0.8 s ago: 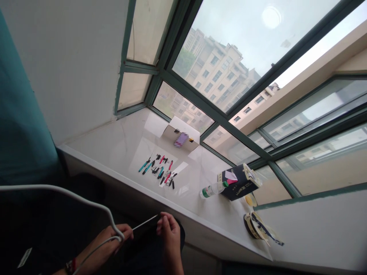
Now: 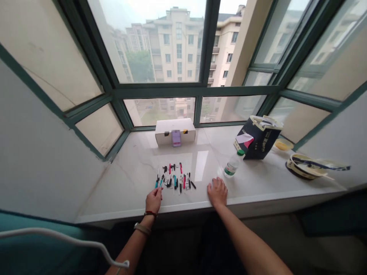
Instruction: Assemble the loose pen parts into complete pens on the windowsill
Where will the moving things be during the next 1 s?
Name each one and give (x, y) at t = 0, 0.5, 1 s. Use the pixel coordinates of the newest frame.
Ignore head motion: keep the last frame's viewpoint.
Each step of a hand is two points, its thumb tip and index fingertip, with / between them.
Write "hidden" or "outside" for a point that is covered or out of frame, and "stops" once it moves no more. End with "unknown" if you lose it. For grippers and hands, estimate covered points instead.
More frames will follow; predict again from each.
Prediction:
red pen barrel with black grip: (157, 192) (162, 191) (164, 187)
left hand: (162, 187)/(163, 189) (161, 182)/(163, 180) (163, 185)/(162, 181)

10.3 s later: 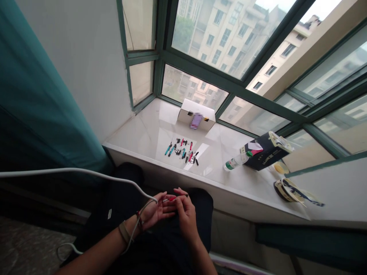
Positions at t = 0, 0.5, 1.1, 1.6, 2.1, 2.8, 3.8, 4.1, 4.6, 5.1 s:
red pen barrel with black grip: (173, 198) (162, 200) (167, 199) (177, 181) (173, 158) stops
left hand: (167, 193)/(174, 197) (167, 197)/(170, 199) (168, 198)/(168, 204) (170, 197)/(169, 203) (159, 190)/(161, 194) (157, 155)/(159, 155) (168, 138)/(172, 140) (168, 136)/(173, 139) (160, 152)/(160, 147) (171, 151)/(173, 149)
right hand: (178, 200)/(172, 202) (160, 215)/(158, 213) (169, 202)/(170, 195) (182, 174)/(181, 174) (178, 156)/(180, 154) (207, 165)/(211, 163) stops

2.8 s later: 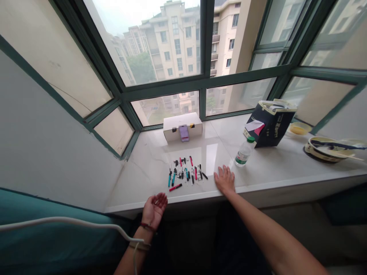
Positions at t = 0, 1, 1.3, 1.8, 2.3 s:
left hand: (157, 196)/(159, 195) (162, 168)/(167, 168) (161, 167)/(168, 166) (162, 187)/(161, 180) (172, 179)/(173, 175)

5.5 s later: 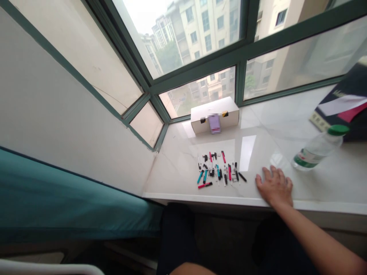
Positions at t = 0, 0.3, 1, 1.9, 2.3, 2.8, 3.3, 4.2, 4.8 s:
red pen barrel with black grip: (205, 186) (205, 186) (205, 186) (205, 187) (200, 186) (192, 181) (184, 181) (193, 188) (197, 192)
right hand: (259, 177)/(264, 169) (261, 177)/(264, 169) (259, 177)/(264, 169) (259, 177)/(264, 169) (259, 177)/(263, 169) (259, 177)/(264, 169) (259, 177)/(264, 169) (233, 188)/(234, 189) (217, 180)/(216, 180)

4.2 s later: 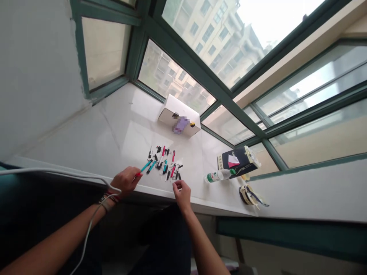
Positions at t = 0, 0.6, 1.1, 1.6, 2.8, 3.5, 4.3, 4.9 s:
red pen barrel with black grip: (138, 176) (139, 182) (140, 182) (142, 182) stops
right hand: (175, 184)/(174, 185) (162, 174)/(160, 173) (162, 171)/(158, 171) (160, 171)/(159, 172) (150, 173)/(149, 175) (149, 175)/(146, 178) (163, 175)/(161, 174) (164, 170)/(163, 166)

